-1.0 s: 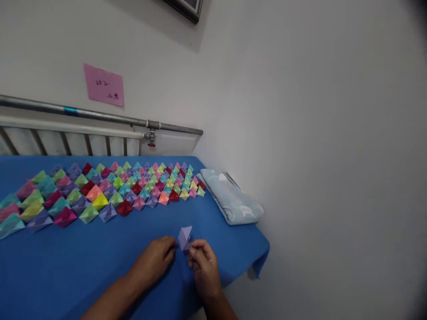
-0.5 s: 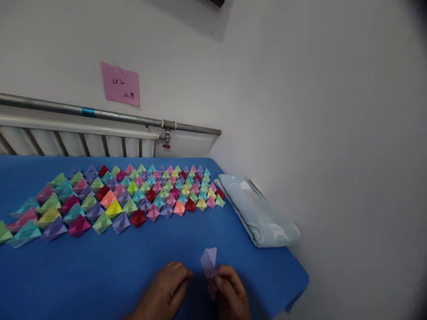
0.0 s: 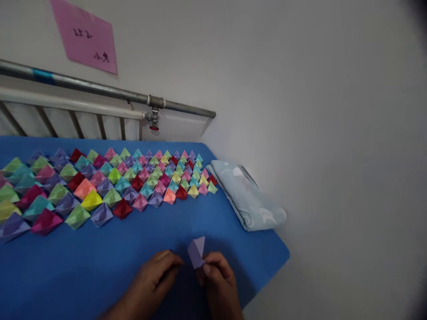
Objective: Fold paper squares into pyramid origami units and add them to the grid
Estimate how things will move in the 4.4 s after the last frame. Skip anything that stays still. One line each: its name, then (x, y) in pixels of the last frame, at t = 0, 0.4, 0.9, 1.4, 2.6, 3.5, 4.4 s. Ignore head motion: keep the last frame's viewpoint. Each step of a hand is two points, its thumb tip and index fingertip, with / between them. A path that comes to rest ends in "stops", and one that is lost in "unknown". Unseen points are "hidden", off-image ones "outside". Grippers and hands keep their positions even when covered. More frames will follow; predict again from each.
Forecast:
small lavender origami unit: (197, 252) (203, 230) (216, 202) (221, 200) (222, 197) stops
left hand: (175, 267)/(183, 271) (170, 269)/(177, 270) (170, 269)/(175, 271) (170, 271)/(177, 271) (168, 278)/(175, 271) stops
right hand: (205, 263)/(202, 264) (210, 241)/(208, 242) (223, 210)/(218, 209) (227, 205)/(222, 201) (222, 207)/(224, 197) (225, 201)/(221, 192) (220, 199)/(222, 192)

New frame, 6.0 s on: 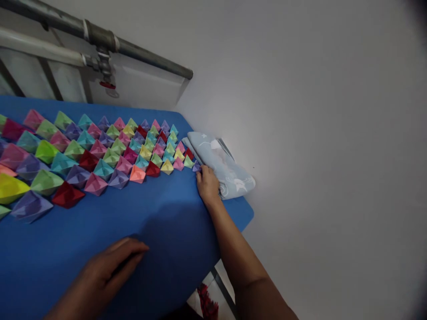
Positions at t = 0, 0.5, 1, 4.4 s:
small lavender origami unit: (197, 166) (197, 166) (197, 165) (191, 173)
right hand: (199, 171)/(199, 168) (198, 171)/(199, 167) (198, 171)/(199, 167) (176, 211)/(179, 210)

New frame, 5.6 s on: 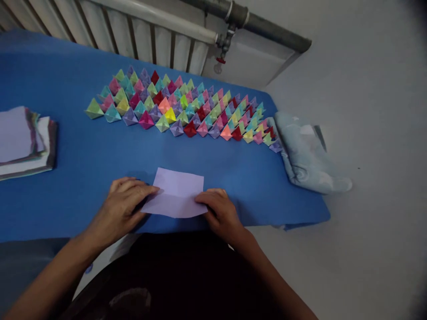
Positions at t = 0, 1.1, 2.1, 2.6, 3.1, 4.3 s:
lavender paper sheet: (177, 194) (182, 186) (179, 192) (174, 190) (173, 187) (174, 185)
left hand: (149, 203)/(158, 190) (179, 210)/(184, 195) (157, 200)/(165, 196) (175, 209)/(183, 206) (183, 205)/(181, 202) (180, 195)/(170, 199)
right hand: (203, 204)/(195, 201) (202, 191)/(200, 178) (196, 207)/(189, 209) (201, 202)/(195, 198) (201, 197)/(197, 197) (201, 192)/(201, 196)

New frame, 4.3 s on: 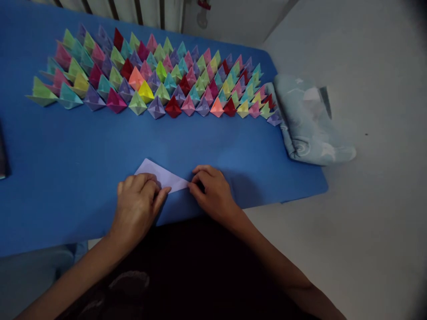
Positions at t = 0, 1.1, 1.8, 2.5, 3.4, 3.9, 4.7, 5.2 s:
lavender paper sheet: (160, 177) (156, 179) (167, 190) (174, 189) (175, 187) (172, 184) (171, 180) (171, 180)
left hand: (168, 187)/(158, 192) (150, 209)/(164, 197) (147, 195)/(147, 191) (155, 185)/(159, 177) (166, 200)/(171, 197) (168, 200)/(171, 196) (167, 191)/(165, 193) (166, 189)/(163, 194)
right hand: (191, 181)/(192, 185) (190, 185)/(188, 187) (180, 199)/(185, 168) (168, 179)/(162, 161) (199, 189)/(194, 189) (196, 193)/(188, 192) (196, 187)/(194, 192) (195, 187)/(196, 193)

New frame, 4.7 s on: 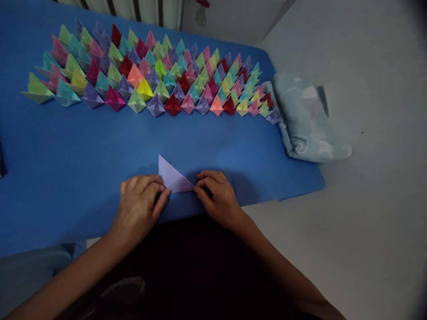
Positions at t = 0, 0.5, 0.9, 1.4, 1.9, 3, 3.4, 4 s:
lavender paper sheet: (171, 178) (172, 178) (171, 178) (170, 176) (169, 175) (168, 177) (169, 178) (172, 219)
left hand: (168, 189)/(165, 191) (167, 187)/(164, 192) (167, 187)/(161, 190) (167, 197)/(188, 191) (165, 195)/(184, 188) (144, 207)/(164, 195) (144, 205)/(165, 192) (172, 242)/(162, 240)
right hand: (197, 185)/(195, 190) (196, 185)/(196, 191) (196, 185)/(197, 190) (195, 185)/(197, 188) (190, 208)/(182, 190) (170, 213)/(165, 188) (184, 208)/(181, 184) (194, 225)/(183, 219)

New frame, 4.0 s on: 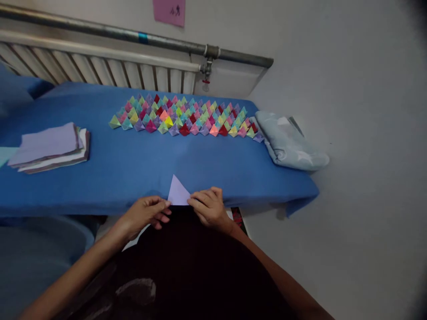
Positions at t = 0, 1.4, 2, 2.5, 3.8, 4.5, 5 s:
lavender paper sheet: (177, 193) (177, 215) (184, 213) (193, 193) (178, 195) stops
left hand: (176, 201)/(169, 208) (167, 214)/(164, 220) (172, 212)/(168, 218) (180, 195)/(178, 200) (176, 180)/(169, 190) (183, 187)/(180, 186) (178, 179)/(168, 187)
right hand: (193, 203)/(186, 200) (173, 197)/(167, 186) (187, 203)/(179, 177) (181, 194)/(183, 190) (181, 189)/(180, 192) (179, 195)/(183, 199) (182, 196)/(189, 205)

